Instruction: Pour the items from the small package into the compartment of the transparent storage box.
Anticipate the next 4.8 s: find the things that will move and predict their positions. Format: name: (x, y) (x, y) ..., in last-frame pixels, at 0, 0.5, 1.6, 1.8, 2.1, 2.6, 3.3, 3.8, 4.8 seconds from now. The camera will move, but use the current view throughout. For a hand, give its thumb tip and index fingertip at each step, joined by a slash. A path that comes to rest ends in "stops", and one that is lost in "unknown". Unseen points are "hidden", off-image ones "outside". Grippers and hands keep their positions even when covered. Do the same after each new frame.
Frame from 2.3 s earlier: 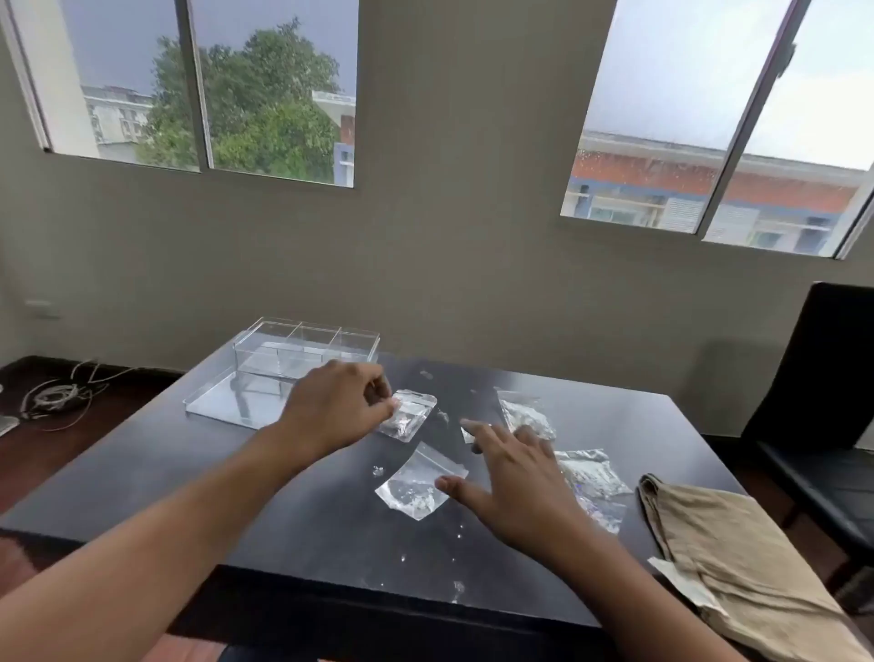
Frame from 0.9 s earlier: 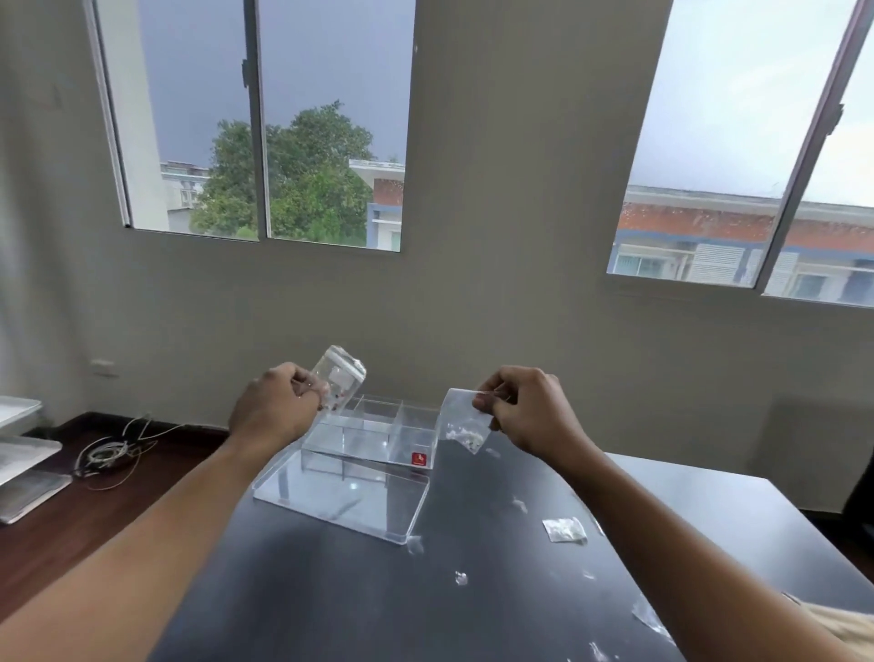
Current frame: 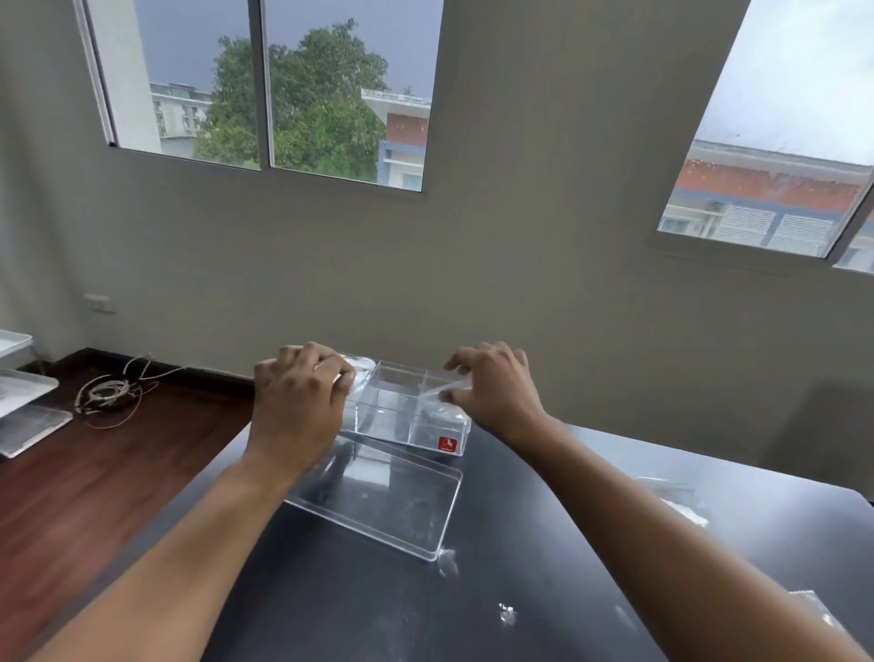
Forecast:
clear bag of silvery pieces: (355, 375) (348, 400) stops
clear zip bag of pale beads: (444, 404) (435, 415) (425, 405) (425, 408) (443, 420) stops
tiny clear packet: (632, 559) (632, 559) (632, 559) (632, 559) (632, 559) (632, 559) (640, 553) (645, 514) (357, 362)
clear zip bag with white label: (675, 502) (675, 502) (675, 502) (675, 502) (675, 502) (675, 502) (681, 523) (703, 468) (473, 358)
left hand: (344, 373)/(341, 379) (356, 397)/(349, 389) (360, 406)/(343, 412) (363, 399)/(352, 400) (397, 393)/(390, 376) (603, 539)/(592, 515) (642, 550)/(632, 529) (646, 511)/(640, 512) (364, 355)/(350, 358)
right hand: (441, 392)/(449, 368) (426, 428)/(438, 427) (413, 421)/(423, 418) (422, 423)/(420, 422) (510, 412)/(493, 401) (672, 503)/(649, 459) (677, 521)/(676, 474) (713, 459)/(729, 459) (481, 362)/(497, 323)

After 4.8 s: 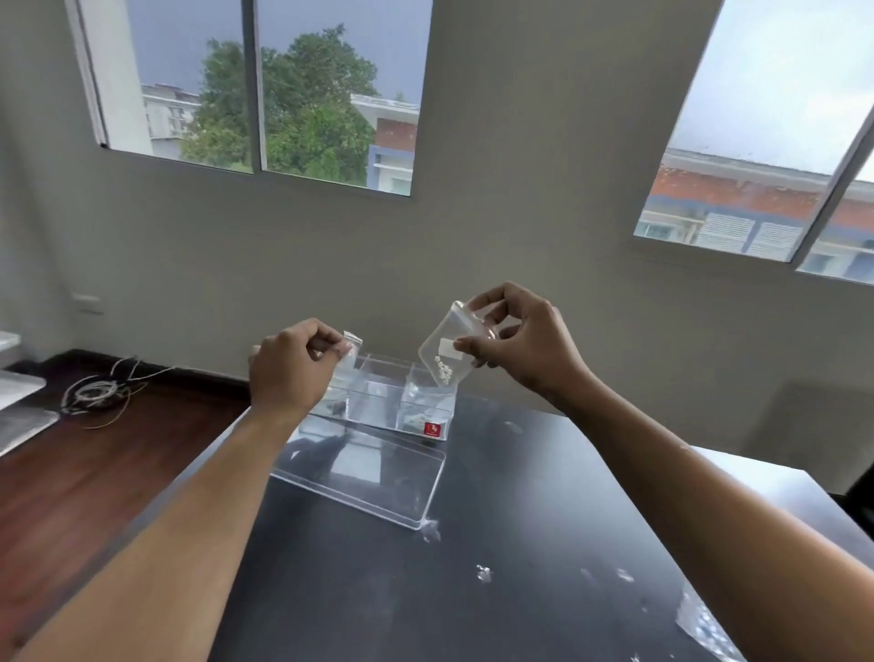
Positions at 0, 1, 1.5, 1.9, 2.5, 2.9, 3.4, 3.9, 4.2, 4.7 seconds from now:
tiny clear packet: (347, 352) (334, 380) hidden hidden hidden hidden hidden hidden hidden hidden
clear zip bag with white label: (452, 345) (374, 388) (374, 386) (373, 394) (379, 398) (393, 406) stops
clear bag of multicolored rhinestones: (707, 627) (707, 627) (707, 627) (707, 627) (707, 627) (707, 627) (707, 627) (734, 626) (719, 607) (660, 537)
clear bag of red and white beads: (744, 589) (744, 589) (744, 589) (744, 589) (744, 589) (744, 589) (744, 589) (739, 579) (730, 575) (720, 558)
left hand: (353, 346)/(340, 349) (335, 355)/(331, 355) (346, 359)/(346, 359) (342, 364)/(364, 361) (341, 369)/(366, 361) (380, 381)/(396, 374) (612, 526)/(599, 510) (747, 634)/(685, 583) (717, 585)/(698, 566) (657, 507)/(674, 496)
right hand: (460, 350)/(475, 315) (375, 399)/(381, 360) (382, 378)/(382, 360) (389, 377)/(376, 378) (406, 372)/(384, 387) (519, 415)/(506, 407) (748, 561)/(728, 510) (774, 621)/(735, 521) (756, 598)/(746, 554) (735, 540)/(746, 535)

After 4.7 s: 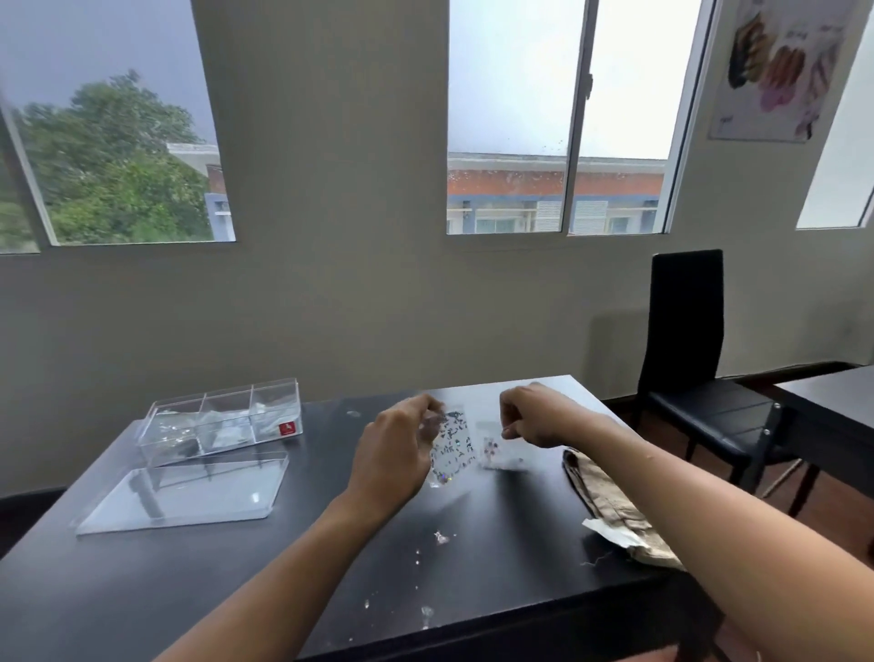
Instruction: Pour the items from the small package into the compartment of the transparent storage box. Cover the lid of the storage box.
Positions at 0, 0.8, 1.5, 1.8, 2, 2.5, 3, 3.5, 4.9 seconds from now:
clear bag of multicolored rhinestones: (449, 448) (204, 409) (230, 408) (237, 417) (237, 417) (239, 422) (214, 428) stops
clear bag of red and white beads: (501, 449) (354, 377) (275, 383) (270, 398) (266, 398) (272, 411) stops
clear plastic lid: (188, 494) (188, 494) (188, 494) (188, 494) (188, 494) (188, 494) (188, 494) (187, 500) (192, 385)
left hand: (433, 425)/(441, 414) (196, 396)/(182, 395) (223, 388)/(225, 378) (248, 412)/(244, 400) (252, 425)/(238, 427) (254, 428)/(237, 428) (213, 425)/(205, 434) (213, 523)/(198, 510) (146, 355)/(163, 349)
right hand: (506, 432)/(510, 426) (379, 373)/(380, 370) (292, 383)/(294, 378) (268, 403)/(277, 390) (261, 407)/(273, 401) (267, 427)/(286, 423) (282, 443)/(259, 438) (293, 462)/(277, 486) (264, 417)/(252, 325)

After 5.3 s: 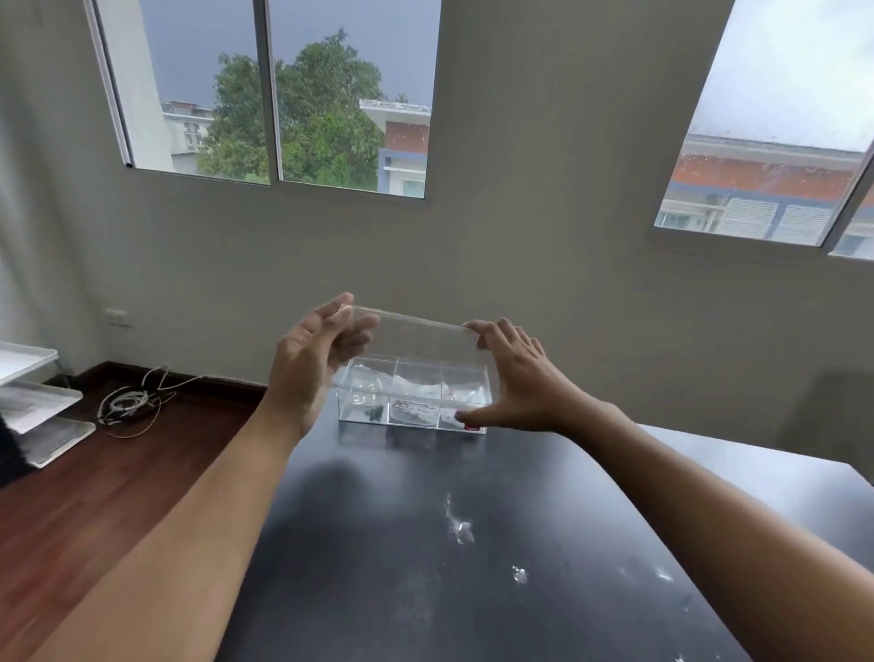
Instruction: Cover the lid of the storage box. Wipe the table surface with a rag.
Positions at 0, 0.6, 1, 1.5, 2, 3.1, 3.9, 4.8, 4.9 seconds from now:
clear plastic lid: (414, 359) (414, 371) (415, 376) (423, 382) stops
beige rag with white tag: outside outside outside outside outside outside outside (869, 652) (849, 626)
left hand: (349, 314)/(355, 301) (348, 357)/(349, 338) (352, 369)/(354, 350) (362, 362)/(365, 351) (366, 365)/(368, 351) (382, 372)/(371, 351) (779, 603)/(767, 538) outside outside
right hand: (459, 417)/(465, 327) (452, 417)/(454, 357) (456, 412)/(457, 358) (477, 424)/(466, 367) (485, 428)/(476, 370) (470, 447)/(490, 367) outside outside outside

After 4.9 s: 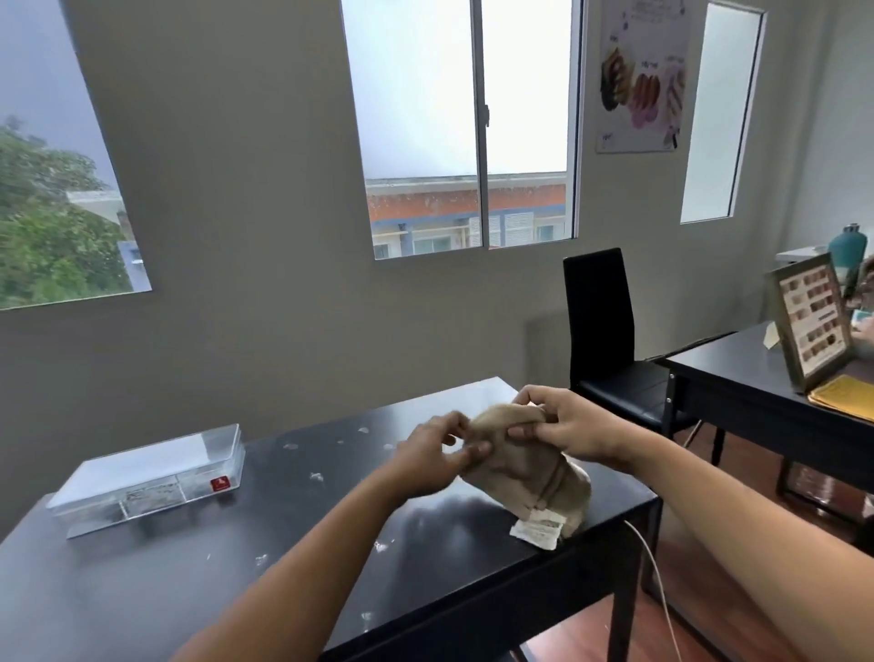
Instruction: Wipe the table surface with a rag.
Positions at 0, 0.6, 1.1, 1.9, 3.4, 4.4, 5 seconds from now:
beige rag with white tag: (527, 471) (431, 525) (376, 486) (286, 525) (369, 452) (336, 437) (422, 483)
left hand: (490, 446)/(472, 442) (299, 515)/(302, 497) (189, 563)/(204, 530) (133, 572)/(148, 517) (250, 530)/(252, 496) (255, 515)/(261, 486) (301, 491)/(313, 477)
right hand: (515, 436)/(515, 426) (374, 541)/(370, 527) (304, 511)/(306, 475) (185, 556)/(204, 517) (287, 478)/(304, 444) (267, 448)/(277, 422) (360, 502)/(347, 461)

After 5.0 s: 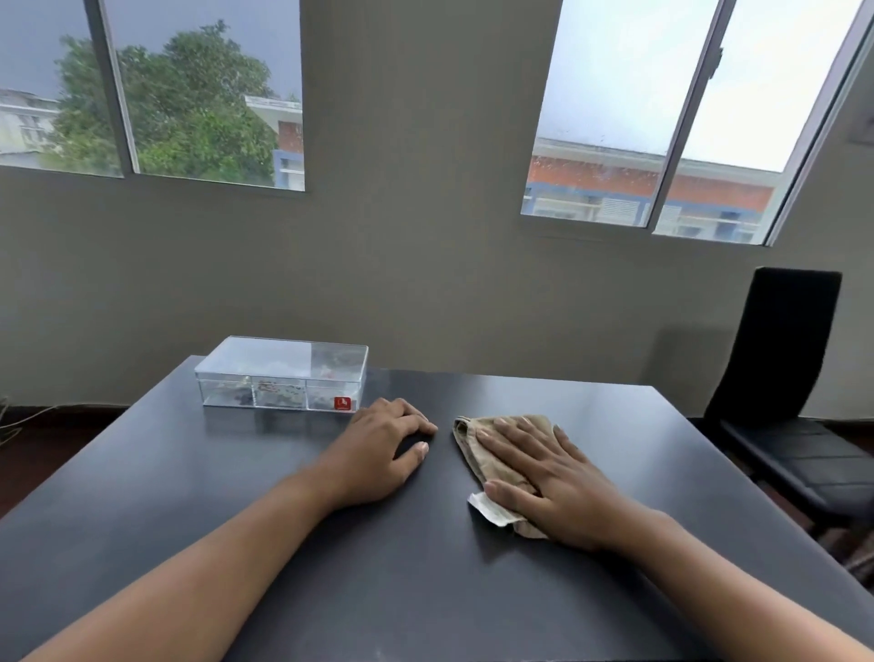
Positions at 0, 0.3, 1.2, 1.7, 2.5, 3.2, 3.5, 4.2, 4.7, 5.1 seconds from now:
beige rag with white tag: (519, 468) (535, 426) (539, 496) (576, 465) (618, 569) (728, 536) (755, 568) (653, 421) (641, 405) (620, 431)
left hand: (426, 445)/(436, 431) (440, 437)/(448, 425) (463, 489)/(463, 452) (466, 498)/(466, 461) (473, 487)/(483, 470) (479, 471)/(482, 473) (479, 471)/(481, 473) (483, 475)/(491, 461) (484, 472)/(492, 453) (483, 471)/(488, 452)
right hand: (492, 484)/(481, 430) (502, 430)/(506, 389) (502, 507)/(488, 451) (540, 467)/(538, 420) (588, 575)/(572, 503) (664, 511)/(680, 475) (683, 541)/(707, 498) (610, 408)/(631, 393) (608, 386)/(623, 379) (580, 426)/(591, 397)

